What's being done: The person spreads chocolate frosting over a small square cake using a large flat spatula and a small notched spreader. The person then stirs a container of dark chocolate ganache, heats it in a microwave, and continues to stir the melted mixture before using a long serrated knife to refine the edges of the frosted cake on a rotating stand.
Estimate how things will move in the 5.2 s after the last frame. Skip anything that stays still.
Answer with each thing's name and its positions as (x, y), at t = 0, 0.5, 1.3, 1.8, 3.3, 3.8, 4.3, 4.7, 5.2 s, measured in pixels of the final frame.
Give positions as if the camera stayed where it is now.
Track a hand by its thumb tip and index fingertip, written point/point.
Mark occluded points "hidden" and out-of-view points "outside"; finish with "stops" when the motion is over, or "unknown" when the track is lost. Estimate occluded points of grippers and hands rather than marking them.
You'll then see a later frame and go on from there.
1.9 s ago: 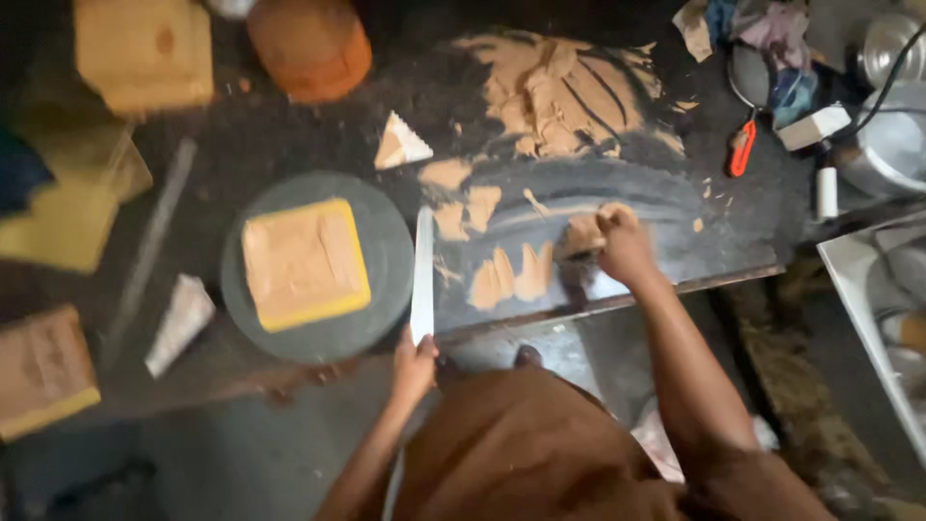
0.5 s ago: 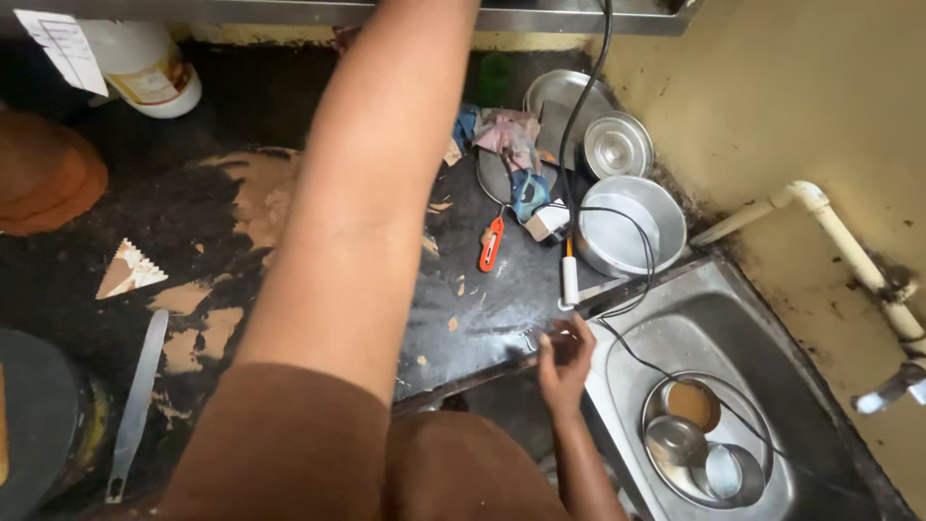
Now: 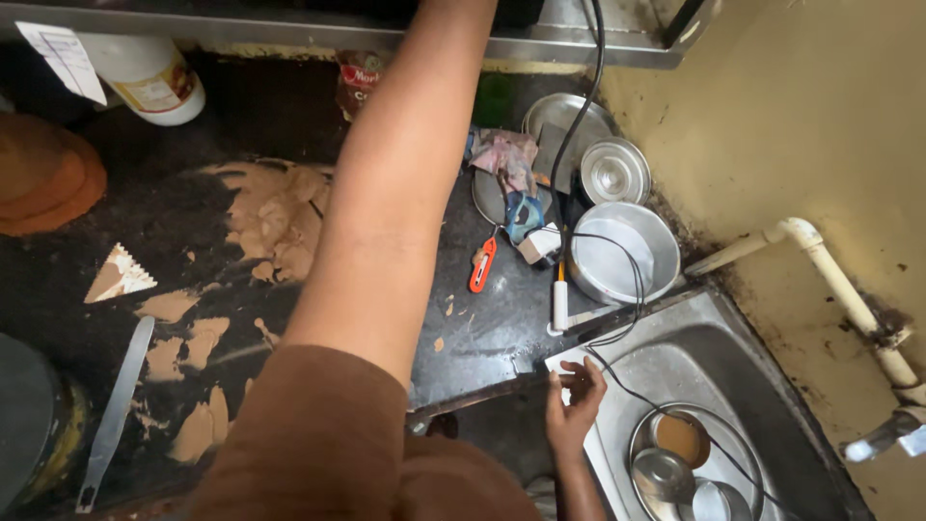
white plastic tub of chocolate ganache: hidden hidden outside outside outside outside (128, 507) outside (111, 508)
black microwave door: (311, 6) outside outside outside hidden hidden hidden hidden hidden
right hand: (554, 379)/(586, 360) (568, 346)/(599, 327) (571, 300)/(595, 275) (562, 308)/(583, 280) outside (373, 517)/(387, 411) outside/(350, 415) outside/(346, 419) outside/(336, 426)

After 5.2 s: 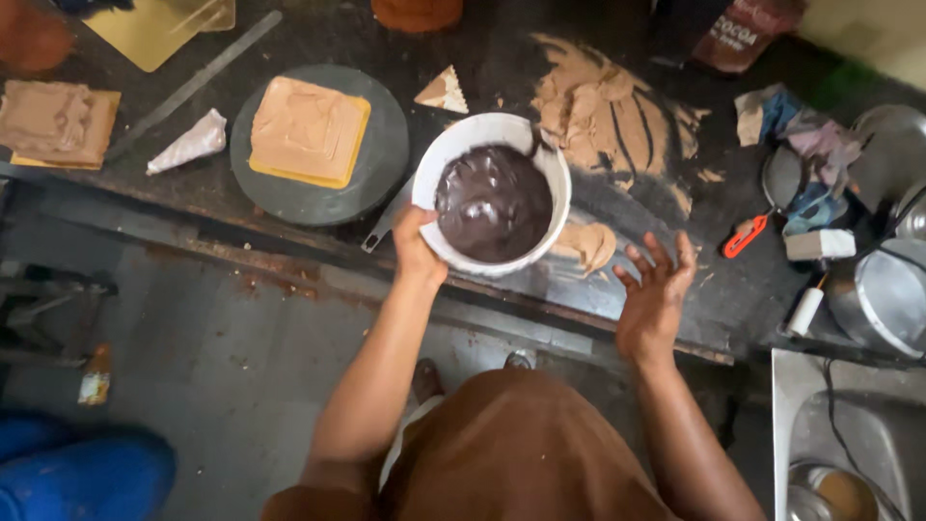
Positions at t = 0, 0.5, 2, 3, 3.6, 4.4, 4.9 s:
white plastic tub of chocolate ganache: (491, 194) (478, 173) (547, 269) (560, 273) (556, 269) stops
left hand: (433, 224)/(443, 206) (420, 200)/(424, 188) (478, 263)/(494, 200) (529, 249)/(517, 230) (495, 258)/(492, 210) (518, 261)/(495, 199) (520, 255)/(498, 200)
right hand: (684, 281)/(680, 238) (693, 285)/(693, 241) (627, 311)/(612, 241) (622, 293)/(589, 268) (669, 289)/(610, 255) (561, 314)/(526, 296) (562, 309)/(542, 294)

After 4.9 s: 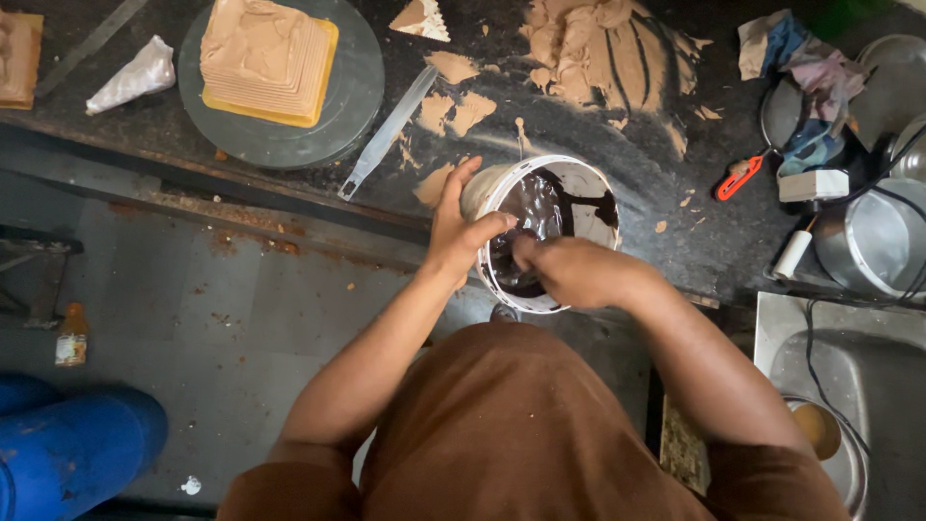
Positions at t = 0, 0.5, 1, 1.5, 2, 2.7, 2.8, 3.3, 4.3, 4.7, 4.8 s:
left hand: (508, 221)/(481, 160) (505, 217)/(479, 160) (502, 219)/(477, 163) (500, 221)/(474, 162) (499, 218)/(475, 166) stops
right hand: (548, 275)/(528, 260) (546, 268)/(517, 239) (547, 260)/(518, 232) (548, 271)/(523, 246) (539, 246)/(522, 221) (542, 253)/(528, 209) (535, 267)/(503, 231) (533, 263)/(512, 243) (528, 255)/(511, 228) (543, 255)/(525, 222) (541, 260)/(516, 227)

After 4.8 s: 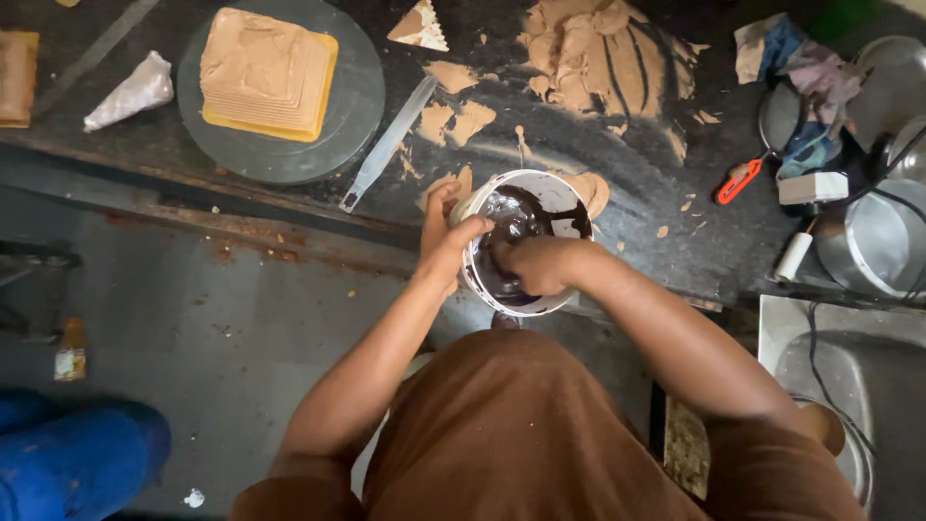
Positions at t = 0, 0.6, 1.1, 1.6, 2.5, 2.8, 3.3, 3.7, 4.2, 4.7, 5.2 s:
white plastic tub of chocolate ganache: (524, 239) (518, 243) (518, 240) (514, 244) (512, 249) (512, 246) (510, 251) (509, 246) (512, 243) (490, 213) (472, 212)
left hand: (484, 226)/(458, 185) (480, 229)/(455, 190) (478, 229)/(450, 190) (475, 230)/(450, 190) (473, 234)/(449, 195) (472, 234)/(448, 195) (472, 235)/(446, 198) (468, 230)/(443, 194) (466, 228)/(443, 193) (448, 210)/(417, 185) (437, 202)/(394, 181)
right hand: (531, 270)/(505, 239) (527, 273)/(494, 232) (528, 285)/(492, 259) (521, 255)/(501, 216) (521, 259)/(506, 221) (526, 270)/(505, 235) (519, 266)/(500, 240) (514, 281)/(489, 261) (515, 275)/(486, 253) (518, 305)/(501, 204) (544, 324)/(527, 243)

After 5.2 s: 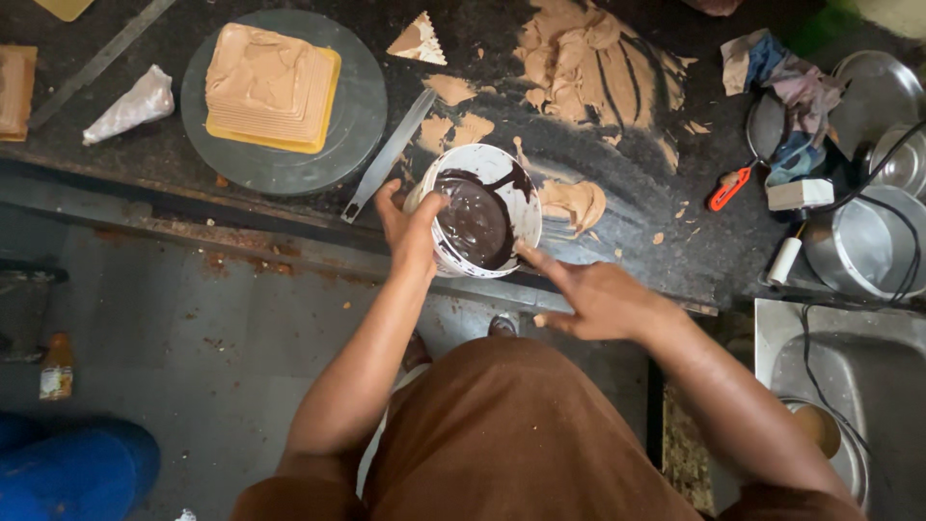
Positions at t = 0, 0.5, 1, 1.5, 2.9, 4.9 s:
white plastic tub of chocolate ganache: (476, 210) (471, 195) (477, 184) (479, 195) (498, 199) hidden
left hand: (440, 199)/(399, 179) (437, 182)/(393, 170) (431, 188)/(396, 167) (460, 174)/(404, 165) (476, 195)/(409, 149) (711, 72)/(677, 30)
right hand: (547, 323)/(530, 241) (528, 331)/(484, 295) (612, 250)/(585, 231) (551, 296)/(536, 273) (547, 289)/(542, 246) unknown

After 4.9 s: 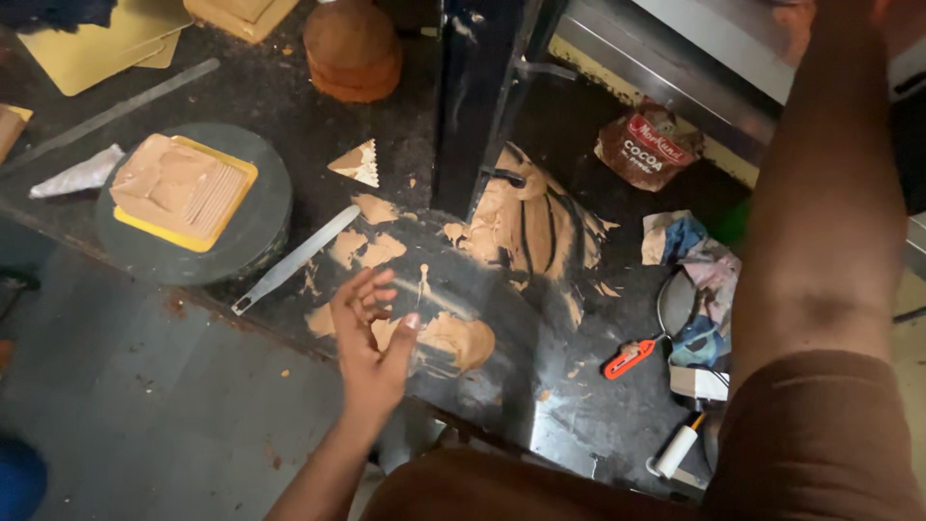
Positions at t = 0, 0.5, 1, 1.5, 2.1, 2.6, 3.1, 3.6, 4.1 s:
black microwave door: (485, 94) (485, 94) (485, 94) (485, 94) (594, 117) (635, 122) (635, 122) hidden hidden
left hand: (413, 320)/(367, 271) (410, 314)/(364, 267) (418, 272)/(353, 212) (423, 281)/(357, 214) (559, 357)/(562, 296) (522, 389)/(526, 320) (465, 394)/(454, 325) (274, 386)/(244, 344) outside

